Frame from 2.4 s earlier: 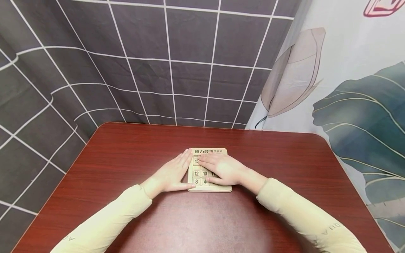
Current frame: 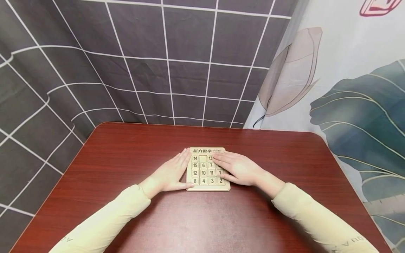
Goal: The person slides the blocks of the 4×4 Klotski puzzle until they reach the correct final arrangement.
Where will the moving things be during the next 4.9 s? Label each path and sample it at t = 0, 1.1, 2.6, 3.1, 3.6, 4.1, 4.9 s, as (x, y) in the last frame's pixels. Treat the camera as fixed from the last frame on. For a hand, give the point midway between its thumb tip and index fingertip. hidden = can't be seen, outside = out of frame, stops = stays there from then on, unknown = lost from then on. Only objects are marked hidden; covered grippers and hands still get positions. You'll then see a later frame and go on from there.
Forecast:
right hand: (219, 168) (221, 167) (226, 174) (224, 167) (226, 176) (226, 180) (226, 187)

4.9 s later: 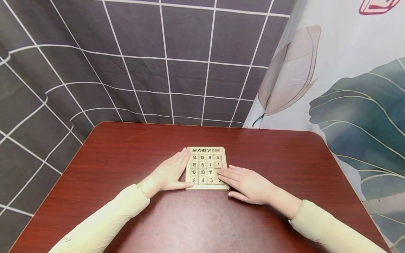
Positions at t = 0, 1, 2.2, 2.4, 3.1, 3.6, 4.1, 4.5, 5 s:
number 2 tile: (220, 180) (219, 172) (219, 172) (219, 172) (219, 172) hidden hidden hidden hidden
number 8 tile: (194, 180) (194, 180) (194, 180) (194, 180) (194, 180) (194, 180) (202, 180) stops
right hand: (225, 186) (223, 186) (220, 193) (213, 192) (219, 191) (206, 192) (207, 191) unknown

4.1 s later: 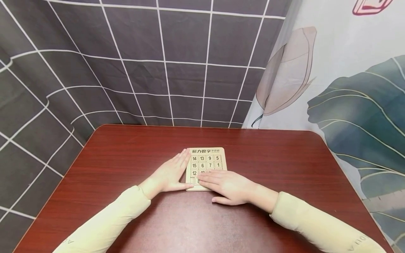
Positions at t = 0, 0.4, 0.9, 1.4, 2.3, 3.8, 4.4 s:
number 12 tile: (194, 173) (194, 173) (194, 173) (194, 174) (194, 181) stops

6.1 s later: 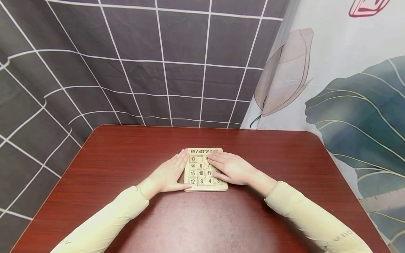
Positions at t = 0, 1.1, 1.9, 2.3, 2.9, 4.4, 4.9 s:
right hand: (212, 168) (222, 167) (217, 169) (223, 174) (221, 166) (222, 178) (223, 181)

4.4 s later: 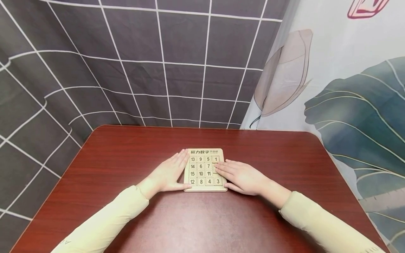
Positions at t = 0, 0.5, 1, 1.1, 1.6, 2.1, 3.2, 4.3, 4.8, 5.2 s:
number 3 tile: (218, 181) (218, 181) (218, 181) (218, 179) (217, 173) (217, 173) (217, 173) hidden hidden hidden
number 12 tile: (192, 182) (192, 182) (192, 182) (192, 182) (192, 182) (192, 182) (192, 182) (193, 182) (201, 181) (202, 181)
right hand: (222, 178) (223, 181) (225, 192) unknown

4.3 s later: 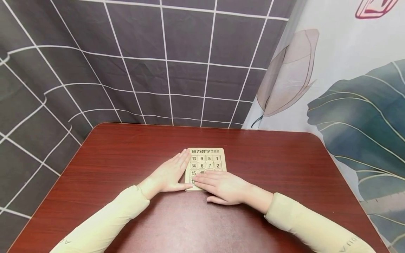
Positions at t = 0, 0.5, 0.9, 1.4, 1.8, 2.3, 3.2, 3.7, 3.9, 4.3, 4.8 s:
number 12 tile: (194, 181) (202, 181) stops
right hand: (202, 191) (210, 191) (210, 189) (203, 186) (204, 193) (202, 177) (203, 186) (201, 172) (201, 169) (201, 176) (206, 171)

